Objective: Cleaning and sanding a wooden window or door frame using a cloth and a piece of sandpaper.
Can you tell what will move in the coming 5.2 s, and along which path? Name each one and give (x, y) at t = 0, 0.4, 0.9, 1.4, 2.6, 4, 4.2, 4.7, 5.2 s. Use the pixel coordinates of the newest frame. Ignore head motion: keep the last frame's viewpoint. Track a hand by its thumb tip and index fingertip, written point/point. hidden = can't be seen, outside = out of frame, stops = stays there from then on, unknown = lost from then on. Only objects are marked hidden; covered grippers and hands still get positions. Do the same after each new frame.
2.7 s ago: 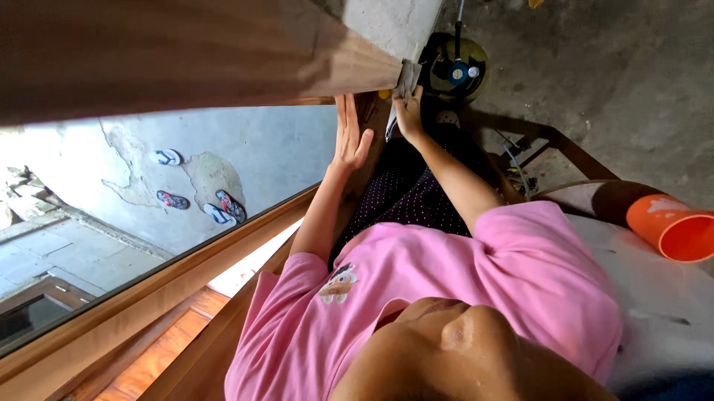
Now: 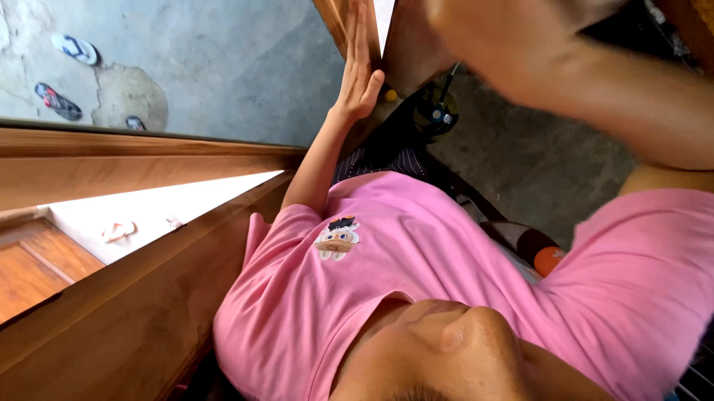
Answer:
folded grey sandpaper: hidden (451, 55) (414, 77) (414, 83) (510, 56) hidden hidden hidden (569, 51)
left hand: (380, 70)/(358, 11) (373, 81)/(355, 33) (364, 93)/(346, 54) (363, 104)/(346, 69) (362, 99)/(343, 58) (422, 78)/(422, 8) (409, 68)/outside (379, 63)/outside (372, 63)/outside
right hand: (458, 31)/(451, 4) (424, 71)/(425, 47) (397, 88)/(395, 69) (393, 93)/(390, 77) (431, 54)/(421, 31) unknown

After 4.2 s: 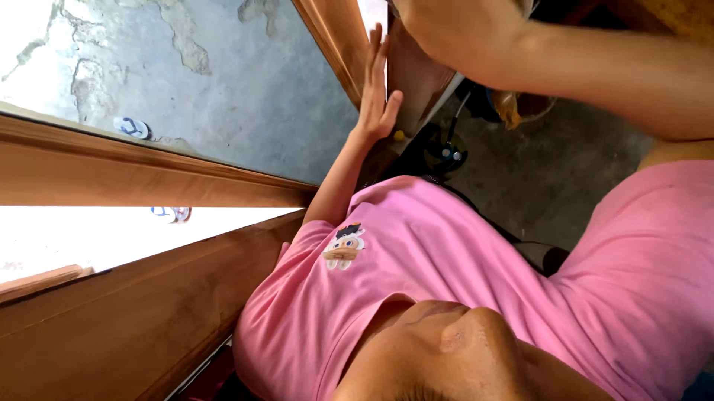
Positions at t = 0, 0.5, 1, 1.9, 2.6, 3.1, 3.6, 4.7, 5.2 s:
folded grey sandpaper: hidden hidden (523, 57) hidden (563, 81) outside outside outside outside
left hand: (398, 90)/(383, 39) (373, 90)/(347, 43) (369, 93)/(351, 48) (445, 87)/(400, 47) (440, 88)/(391, 48) (466, 108)/(488, 95) (694, 32)/outside outside outside
right hand: (418, 49)/(408, 21) (423, 63)/(412, 43) (436, 49)/(424, 11) unknown

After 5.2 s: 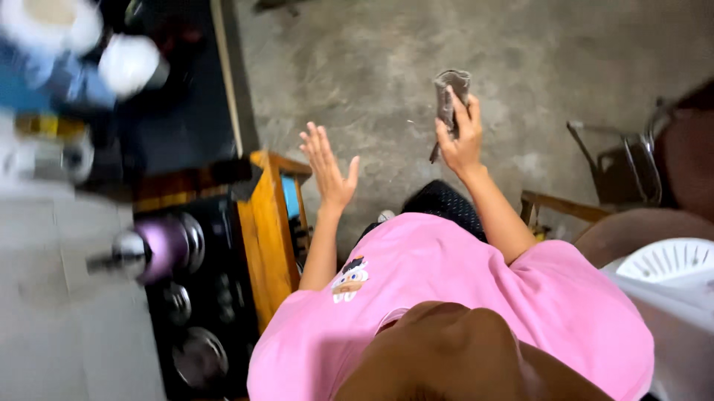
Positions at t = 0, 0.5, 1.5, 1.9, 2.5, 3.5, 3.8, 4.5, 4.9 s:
folded grey sandpaper: (451, 100) outside outside outside outside outside outside outside outside
left hand: (358, 158)/(319, 129) outside outside outside outside outside outside outside outside
right hand: (440, 123)/(450, 92) outside outside outside outside outside outside outside outside

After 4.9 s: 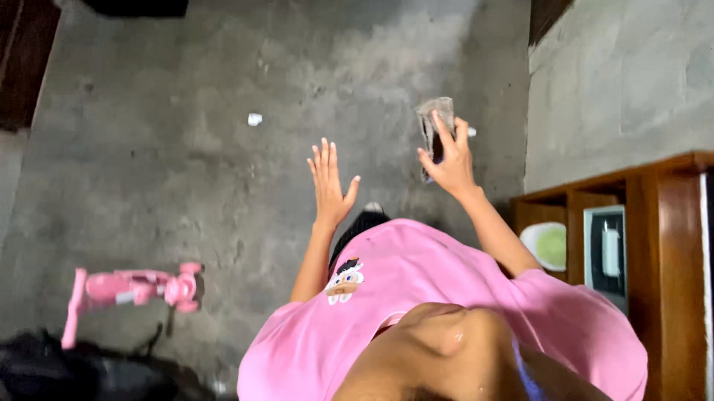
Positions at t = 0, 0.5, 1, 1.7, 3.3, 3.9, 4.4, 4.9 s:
folded grey sandpaper: (436, 127) outside outside outside outside outside outside outside
left hand: (359, 180)/(332, 146) outside outside outside outside outside outside outside
right hand: (421, 155)/(436, 115) outside outside outside outside outside outside outside

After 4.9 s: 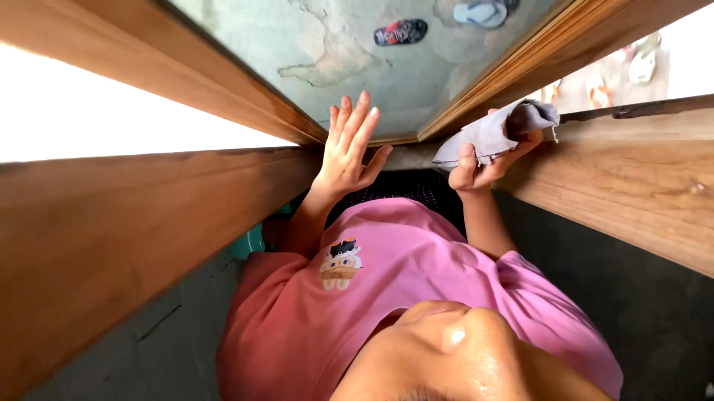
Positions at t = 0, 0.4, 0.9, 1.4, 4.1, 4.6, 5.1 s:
folded grey sandpaper: (496, 134) (505, 127) (530, 95) (625, 30) hidden (522, 94) (482, 116)
left hand: (387, 145)/(373, 109) (406, 143)/(396, 109) (409, 129)/(404, 100) (412, 83)/(417, 54) (422, 71)/(432, 39) (397, 102)/(400, 79) (387, 111)/(386, 92)
right hand: (466, 149)/(498, 121) (477, 144)/(519, 127) (497, 109)/(541, 86) (595, 12)/outside unknown

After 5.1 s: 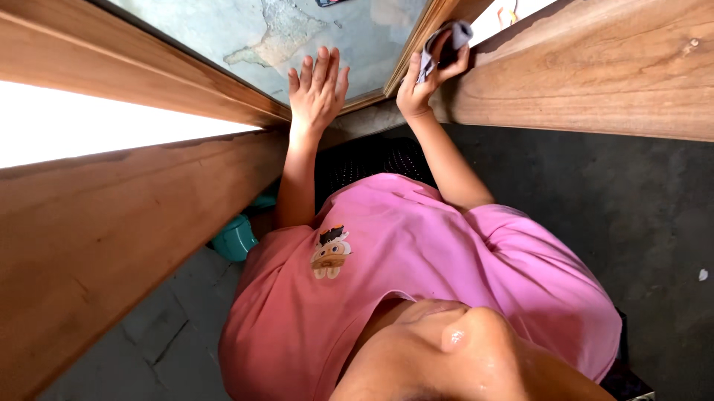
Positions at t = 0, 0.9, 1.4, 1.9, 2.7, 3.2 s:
folded grey sandpaper: (443, 49) (430, 60) (406, 92) (390, 107) outside outside
left hand: (341, 68)/(334, 45) (345, 71)/(335, 52) (343, 98)/(331, 75) (343, 143)/(318, 120) (315, 61)/(271, 41) (308, 28)/(264, 3)
right hand: (418, 54)/(447, 32) (414, 66)/(430, 53) (393, 95)/(407, 84) (381, 101)/(398, 82) (364, 25)/outside outside

